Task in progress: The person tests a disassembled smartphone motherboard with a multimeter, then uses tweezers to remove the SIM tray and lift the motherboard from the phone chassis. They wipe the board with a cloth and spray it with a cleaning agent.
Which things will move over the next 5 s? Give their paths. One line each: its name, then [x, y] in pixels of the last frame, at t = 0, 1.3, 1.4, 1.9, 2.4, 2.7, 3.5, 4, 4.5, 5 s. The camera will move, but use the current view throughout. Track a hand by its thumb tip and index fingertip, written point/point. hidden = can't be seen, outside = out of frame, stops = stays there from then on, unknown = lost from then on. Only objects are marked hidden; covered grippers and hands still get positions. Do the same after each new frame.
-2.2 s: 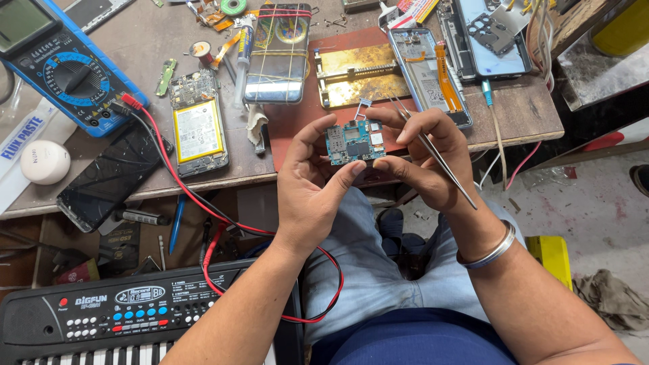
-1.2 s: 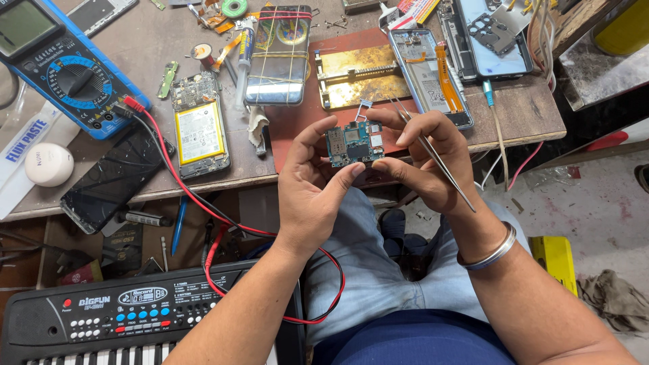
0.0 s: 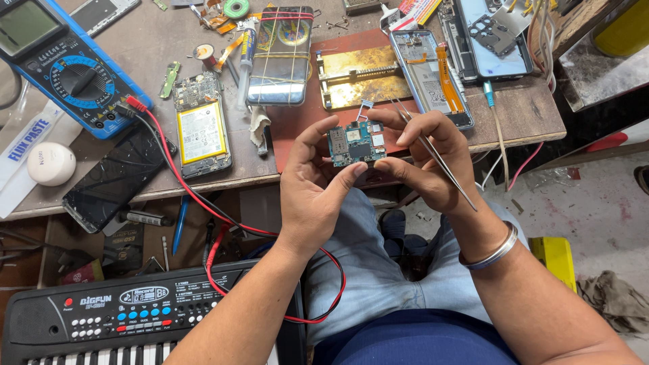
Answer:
right hand: [384, 165]/[404, 139] [384, 166]/[403, 140] [385, 166]/[403, 141] [384, 168]/[400, 144] [384, 169]/[398, 145] [382, 171]/[393, 147] [378, 172]/[390, 149] [380, 169]/[400, 143] stops

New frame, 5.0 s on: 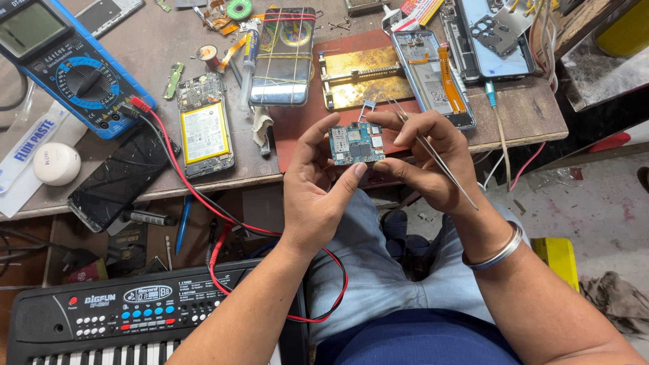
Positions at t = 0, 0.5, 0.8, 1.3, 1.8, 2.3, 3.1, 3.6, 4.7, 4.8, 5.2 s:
small blue phone motherboard: [356, 144] [355, 144] [354, 145] [355, 145] [355, 145] [347, 143] [338, 134] stops
metal tweezers: [435, 156] [433, 159] [433, 160] [432, 159] [432, 159] [434, 157] [466, 315] hidden hidden hidden [417, 122]
left hand: [363, 167]/[338, 116] [324, 152]/[330, 115] [339, 155]/[333, 118] [336, 175]/[328, 114] [349, 171]/[329, 111] [344, 163]/[330, 118] [338, 153]/[321, 110] stops
right hand: [383, 168]/[401, 142] [381, 173]/[399, 145] [380, 171]/[399, 145] [380, 171]/[400, 144] [380, 171]/[398, 144] [382, 168]/[401, 138] [428, 342]/[411, 306] outside/[451, 353] outside/[442, 361] [445, 328]/[423, 315] [424, 158]/[422, 117]

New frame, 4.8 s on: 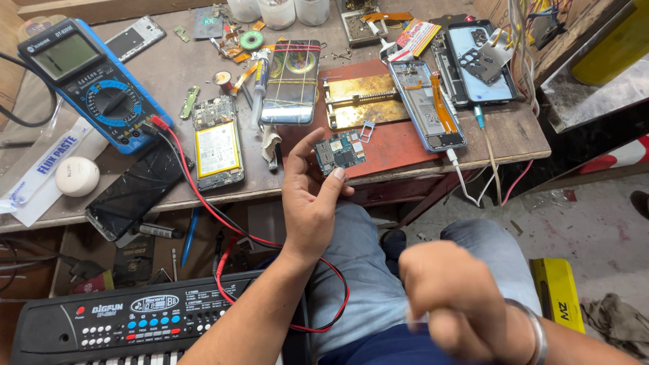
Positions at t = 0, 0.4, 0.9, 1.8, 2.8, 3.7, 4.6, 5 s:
small blue phone motherboard: [340, 153] [339, 152] [340, 153] [352, 152] [345, 123] [339, 117] [341, 125] [353, 135]
metal tweezers: hidden [413, 141] [385, 100] [388, 113] stops
left hand: [341, 171]/[323, 132] [340, 171]/[321, 133] [342, 171]/[324, 133] [355, 171]/[333, 131] [341, 141]/[330, 99] [336, 133]/[324, 100] [336, 141]/[321, 103] [346, 152]/[331, 117]
right hand: [444, 330]/[422, 320] [420, 175]/[418, 137] [391, 125]/[391, 100] [392, 248]/[390, 241] [380, 245]/[379, 240] [377, 253]/[373, 247] [384, 246]/[379, 241] [390, 252]/[388, 249]

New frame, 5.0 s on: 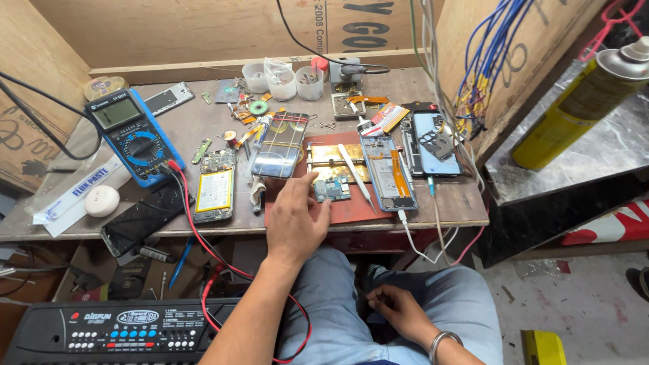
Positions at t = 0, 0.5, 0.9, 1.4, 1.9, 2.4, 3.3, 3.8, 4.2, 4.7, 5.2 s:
small dirty white cloth: [258, 193] [258, 193] [258, 193] [258, 193] [258, 193] [261, 195] [260, 198] [333, 263] [354, 258] [384, 258] [347, 193]
left hand: [328, 202]/[316, 172] [335, 209]/[326, 181] [342, 215]/[337, 189] [338, 212]/[338, 199] [337, 213]/[337, 200] [274, 199]/[236, 172] [236, 194]/[215, 182] [325, 237]/[320, 220] [331, 221]/[328, 188] [331, 210]/[330, 184] [336, 215]/[332, 201]
right hand: [370, 302]/[369, 299] [369, 293]/[369, 287] [370, 299]/[381, 304] outside outside [404, 288]/[400, 276] [369, 292]/[365, 276] [343, 268]/[338, 231] [369, 267]/[376, 265] [379, 259]/[379, 249] [352, 199]/[349, 192]

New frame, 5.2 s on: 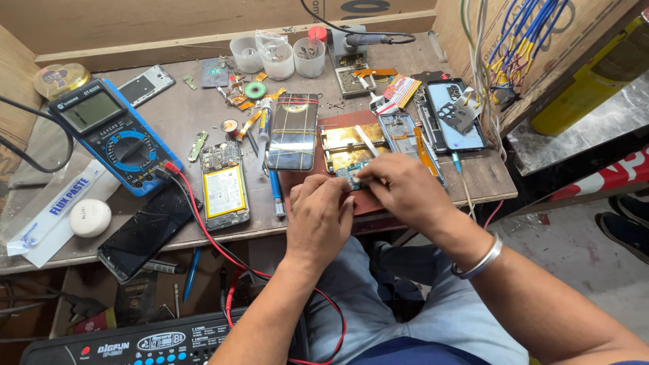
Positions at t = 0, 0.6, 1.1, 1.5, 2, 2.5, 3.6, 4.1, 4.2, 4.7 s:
small dirty white cloth: [365, 177] [364, 170] [358, 187] [355, 184] [351, 186] [351, 188] [359, 182] [366, 172] [363, 175] [369, 170]
left hand: [352, 200]/[347, 186] [349, 191]/[341, 179] [345, 191]/[338, 179] [345, 191]/[337, 181] [345, 192]/[335, 183] [339, 190]/[332, 180] [344, 193]/[337, 186] stops
right hand: [366, 182]/[362, 175] [367, 173]/[365, 159] [360, 189]/[358, 170] [361, 187]/[359, 172] [356, 188]/[355, 170] [355, 188]/[352, 178] [357, 186]/[357, 178] [355, 174]/[354, 167] [351, 179]/[352, 171] [360, 178]/[356, 172]

